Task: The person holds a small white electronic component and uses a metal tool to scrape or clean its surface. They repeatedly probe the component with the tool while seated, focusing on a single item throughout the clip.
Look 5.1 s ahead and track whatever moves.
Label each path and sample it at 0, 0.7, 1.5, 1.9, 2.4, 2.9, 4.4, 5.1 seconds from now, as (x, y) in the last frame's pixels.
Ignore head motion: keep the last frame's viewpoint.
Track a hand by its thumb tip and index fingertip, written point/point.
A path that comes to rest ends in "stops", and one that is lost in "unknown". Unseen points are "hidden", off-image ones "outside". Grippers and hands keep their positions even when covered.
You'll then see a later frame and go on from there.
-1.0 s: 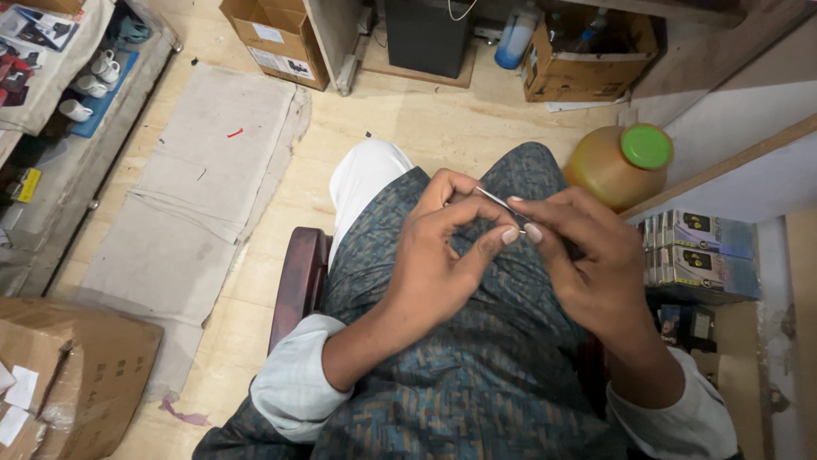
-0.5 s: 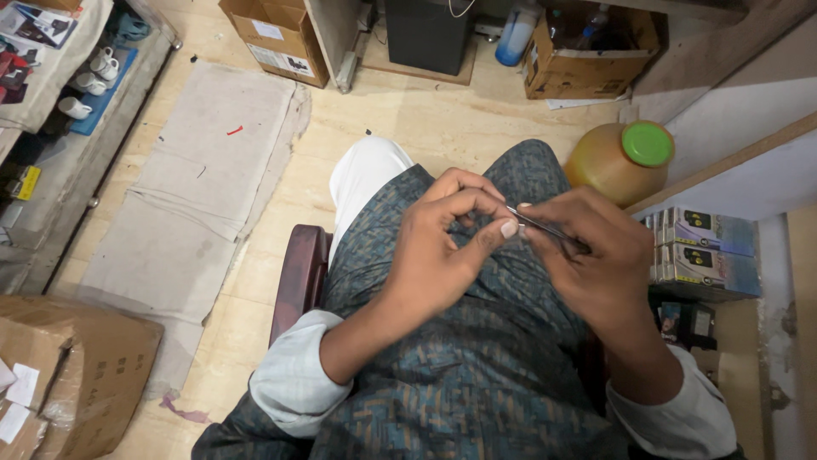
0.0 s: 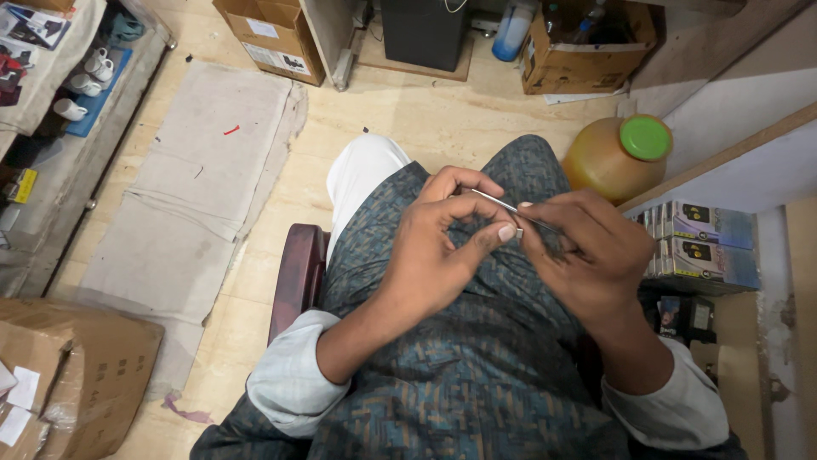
thin metal tweezers: (513, 210) (523, 217) (525, 221) (533, 245) (514, 264) (523, 269) (500, 240) (506, 236)
small silvery-white electronic component: (518, 231) (518, 240) (523, 252) (524, 245) (513, 235) (514, 247) (494, 248) (495, 247)
left hand: (510, 232)/(508, 221) (507, 242)/(506, 229) (512, 248)/(515, 249) (510, 247)/(510, 237) (499, 234)/(502, 223) (500, 244)/(505, 235) (479, 256)/(479, 250) (479, 250)/(482, 241)
right hand: (518, 222)/(530, 208) (538, 230)/(533, 211) (536, 234)/(532, 210) (528, 252)/(519, 219) (517, 276)/(518, 259) (527, 277)/(538, 262) (515, 247)/(512, 232) (521, 243)/(511, 227)

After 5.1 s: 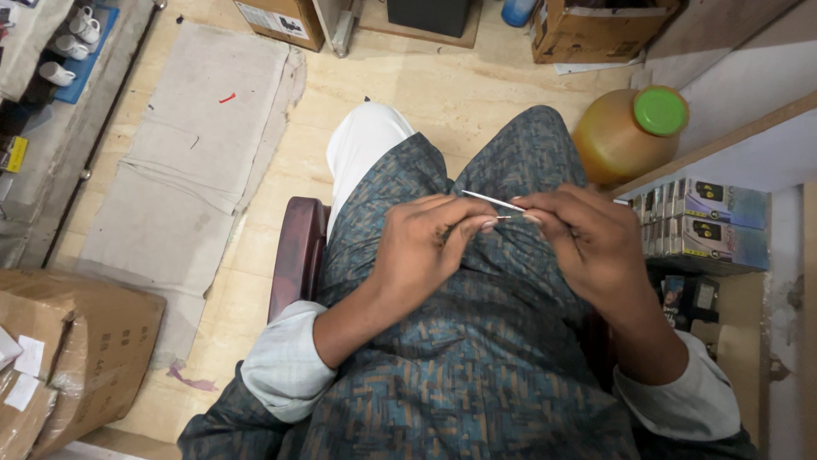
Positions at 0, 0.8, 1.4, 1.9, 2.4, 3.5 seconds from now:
thin metal tweezers: (514, 207) (512, 220) (509, 228) (515, 228) (513, 233) (516, 246)
small silvery-white electronic component: (503, 218) (511, 242) (506, 249) (510, 255) (517, 263) (514, 271)
left hand: (486, 221)/(490, 212) (495, 243)/(499, 236) (491, 249)/(496, 240) (492, 253)/(498, 246) (499, 261)/(506, 254) (495, 269)/(505, 261)
right hand: (530, 214)/(520, 198) (529, 229)/(523, 217) (528, 233)/(521, 224) (526, 234)/(525, 221) (527, 241)/(526, 228) (523, 252)/(510, 229)

